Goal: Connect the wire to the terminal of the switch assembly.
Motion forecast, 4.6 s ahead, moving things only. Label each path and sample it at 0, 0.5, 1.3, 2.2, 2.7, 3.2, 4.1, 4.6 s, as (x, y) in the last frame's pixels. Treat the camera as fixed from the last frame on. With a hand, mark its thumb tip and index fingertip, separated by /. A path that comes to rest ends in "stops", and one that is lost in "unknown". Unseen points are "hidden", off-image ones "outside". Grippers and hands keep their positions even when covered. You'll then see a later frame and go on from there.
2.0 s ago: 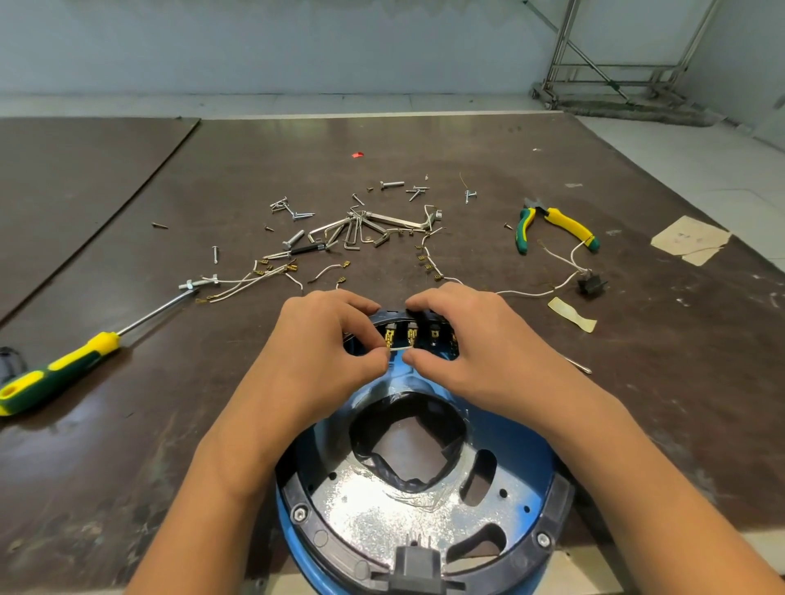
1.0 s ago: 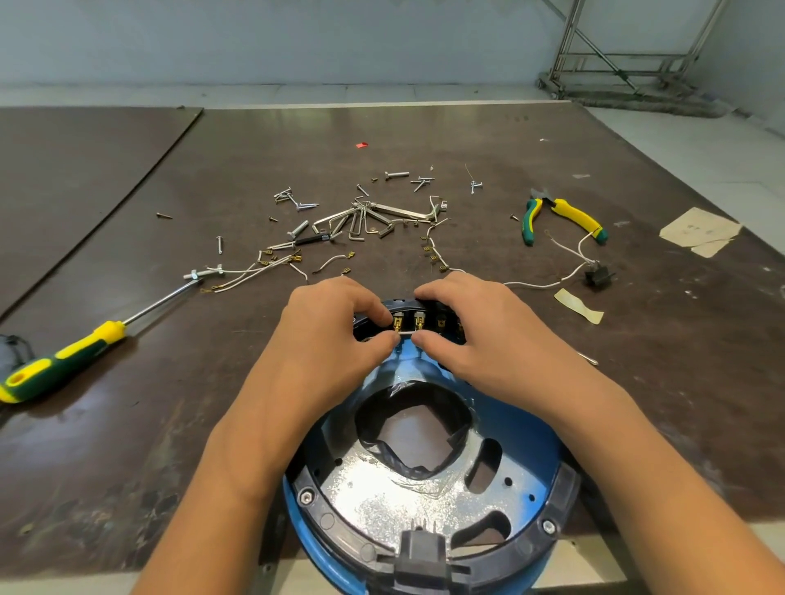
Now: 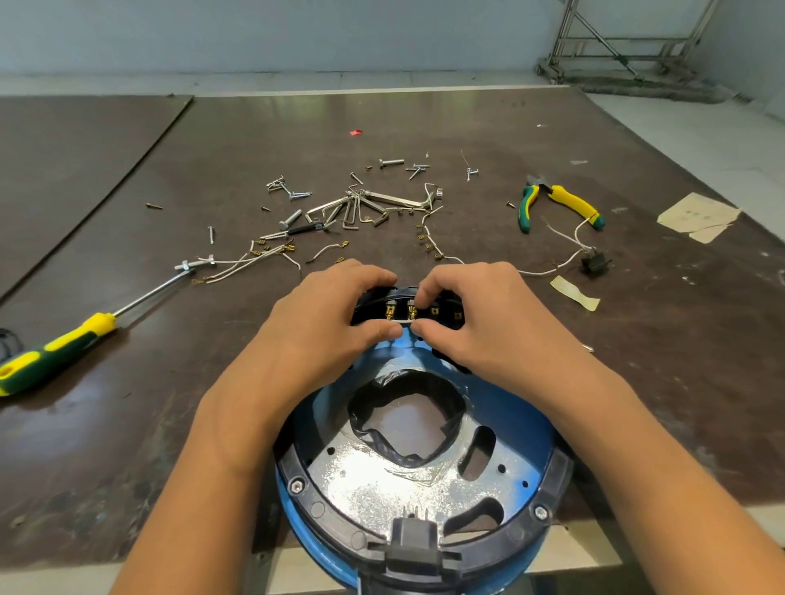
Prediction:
left hand: (401, 324)/(397, 269) (400, 326)/(398, 273) (402, 323)/(402, 277) (416, 327)/(409, 324) stops
right hand: (410, 321)/(412, 309) (408, 319)/(412, 319) (411, 325)/(414, 316) (416, 322)/(413, 320) (417, 319)/(411, 277) (410, 317)/(404, 280) stops

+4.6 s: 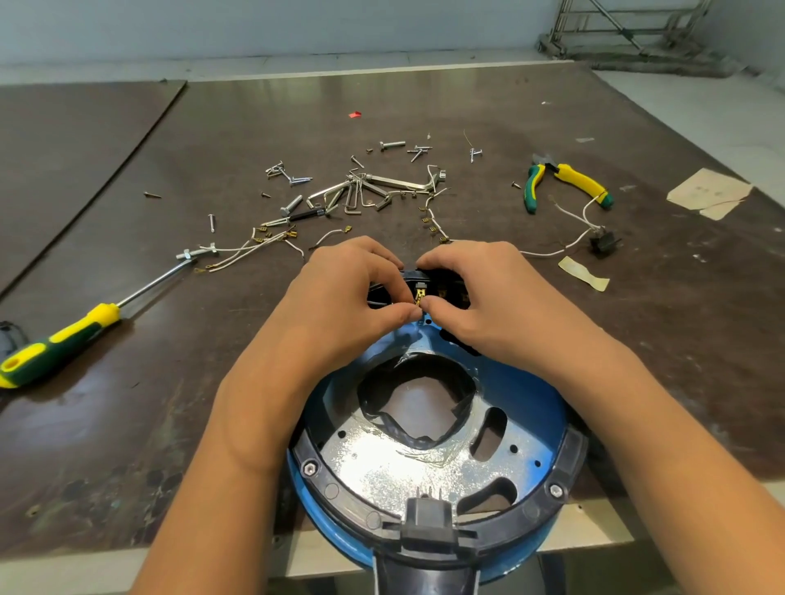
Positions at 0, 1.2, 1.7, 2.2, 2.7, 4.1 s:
blue round appliance housing: (433, 421) (435, 418) (434, 417) (434, 417) (439, 417) (442, 399)
white wire with brass terminals: (420, 301) (417, 298) (406, 302) (408, 300) (409, 297) (387, 289)
long white wire with brass connectors: (247, 253) (247, 253) (247, 253) (247, 253) (247, 253) (260, 264)
bent white wire with brass connectors: (243, 248) (243, 248) (243, 248) (243, 248) (243, 248) (269, 269)
left hand: (422, 311)/(417, 305) (422, 300)/(413, 263) (395, 303)/(405, 253) (401, 298)/(412, 258) (415, 300)/(418, 266) (250, 284)/(257, 246)
right hand: (417, 294)/(410, 261) (414, 284)/(408, 263) (410, 313)/(400, 263) (401, 300)/(398, 264) (406, 298)/(401, 265) (404, 292)/(400, 251)

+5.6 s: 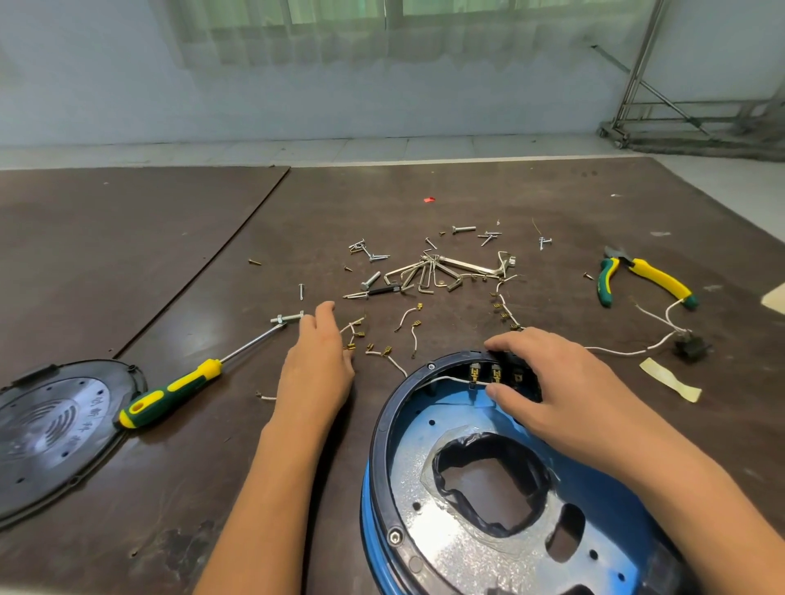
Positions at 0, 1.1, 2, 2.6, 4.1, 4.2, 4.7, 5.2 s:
white wire with several brass terminals: (486, 276) (486, 276) (486, 276) (470, 276) (527, 309) (535, 317) (571, 390) (545, 386)
long white wire with brass connectors: (272, 397) (271, 397) (336, 384) stops
bent white wire with brass connectors: (348, 328) (361, 319) (333, 344) stops
left hand: (344, 347)/(330, 303) (356, 340)/(368, 331) (468, 355)/(483, 339) (467, 353)/(476, 339) (474, 361)/(469, 310) (480, 361)/(475, 316) (529, 462)/(533, 425) (568, 431)/(536, 364)
right hand: (484, 383)/(478, 343) (576, 298)/(550, 314) (567, 337)/(596, 375) (482, 291)/(470, 294) (535, 253)/(537, 223) (543, 258)/(548, 228) (532, 325)/(536, 295) (536, 332)/(540, 309)

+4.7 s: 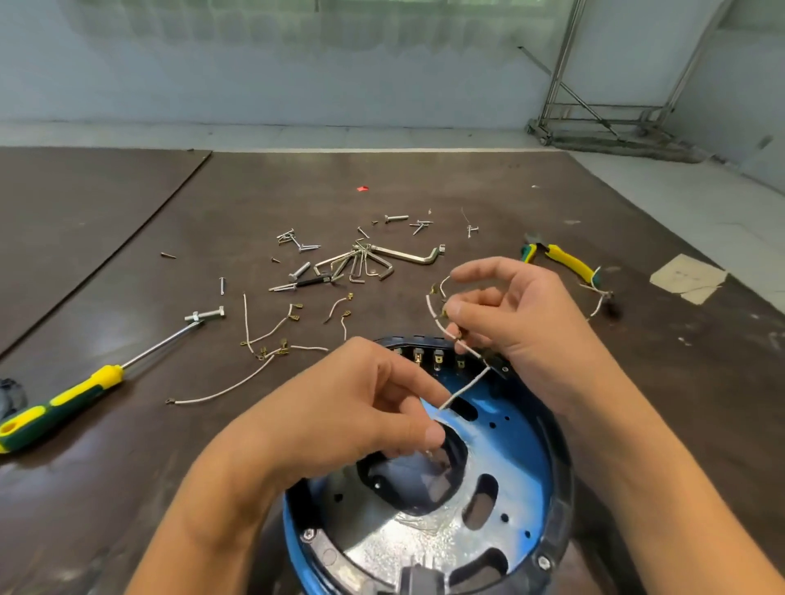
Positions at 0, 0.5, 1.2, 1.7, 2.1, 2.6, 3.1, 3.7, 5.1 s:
blue round appliance housing: (428, 474) (428, 474) (428, 474) (428, 474) (428, 474) (428, 474) (430, 476) (429, 477) (439, 507)
white wire with several brass terminals: (481, 368) (464, 367) (447, 325) (412, 331) (431, 365) (431, 393) (448, 393) (440, 408) (447, 421)
left hand: (441, 442)/(446, 405) (477, 408)/(451, 346) (412, 314)/(433, 302) (378, 314)/(393, 309) (432, 375)/(436, 327) (422, 384)/(420, 345) (436, 384)/(447, 358) (438, 403)/(441, 377) (440, 419)/(442, 418)
right hand: (447, 308)/(451, 279) (451, 315)/(454, 292) (463, 303)/(452, 281) (455, 322)/(455, 296) (455, 333)/(449, 319) (450, 384)/(447, 370) (462, 398)/(456, 369) (448, 402)/(458, 399) (457, 423)/(460, 407)

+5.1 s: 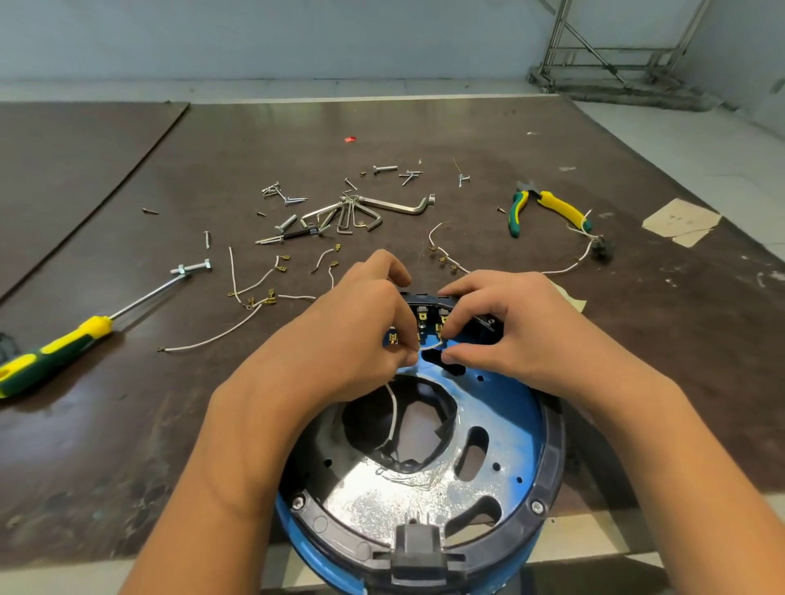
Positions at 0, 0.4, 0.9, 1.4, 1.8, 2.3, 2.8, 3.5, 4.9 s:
left hand: (422, 355)/(424, 354) (422, 355)/(426, 354) (412, 349)/(416, 352) (423, 356)/(423, 360) (423, 357)/(420, 362) (426, 356)/(423, 363) (439, 346)/(420, 354) stops
right hand: (438, 358)/(441, 343) (440, 359)/(435, 355) (437, 359)/(432, 358) (452, 344)/(421, 292) (444, 345)/(424, 296) (445, 345)/(427, 344) (444, 349)/(434, 340) (443, 346)/(422, 293) (444, 341)/(423, 297)

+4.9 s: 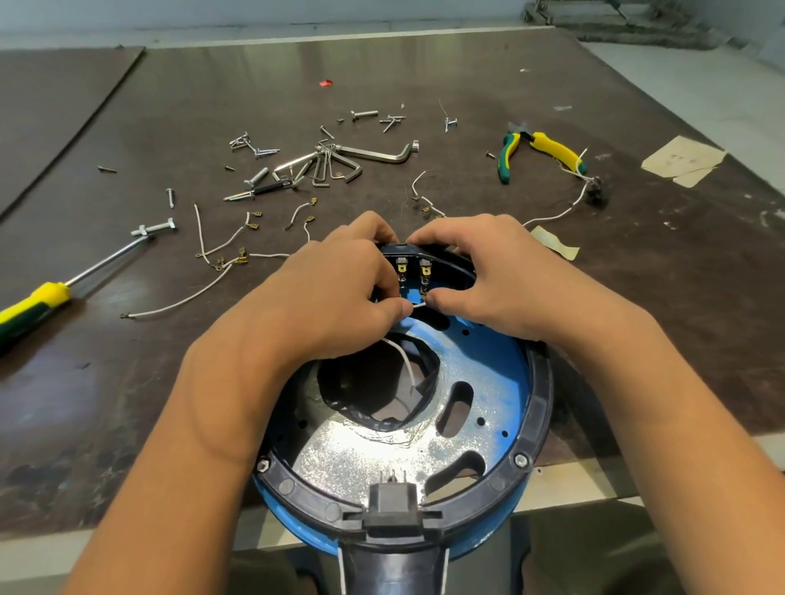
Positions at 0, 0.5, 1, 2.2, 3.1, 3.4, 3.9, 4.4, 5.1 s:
white wire with several brass terminals: (416, 305) (418, 304) (418, 303) (419, 298) (402, 301) (402, 299) (400, 298) stops
left hand: (419, 302)/(394, 319) (420, 300)/(394, 313) (420, 303)/(394, 313) (417, 296)/(392, 308) (404, 306)/(402, 306) (404, 306)/(404, 304) (390, 309)/(401, 300) (386, 303)/(400, 303) (387, 297)/(399, 298)
right hand: (426, 293)/(402, 247) (420, 298)/(402, 250) (420, 295)/(401, 245) (423, 289)/(408, 252) (397, 305)/(394, 251) (392, 305)/(392, 254) (393, 300)/(391, 257) (386, 294)/(395, 260) (392, 291)/(412, 264)

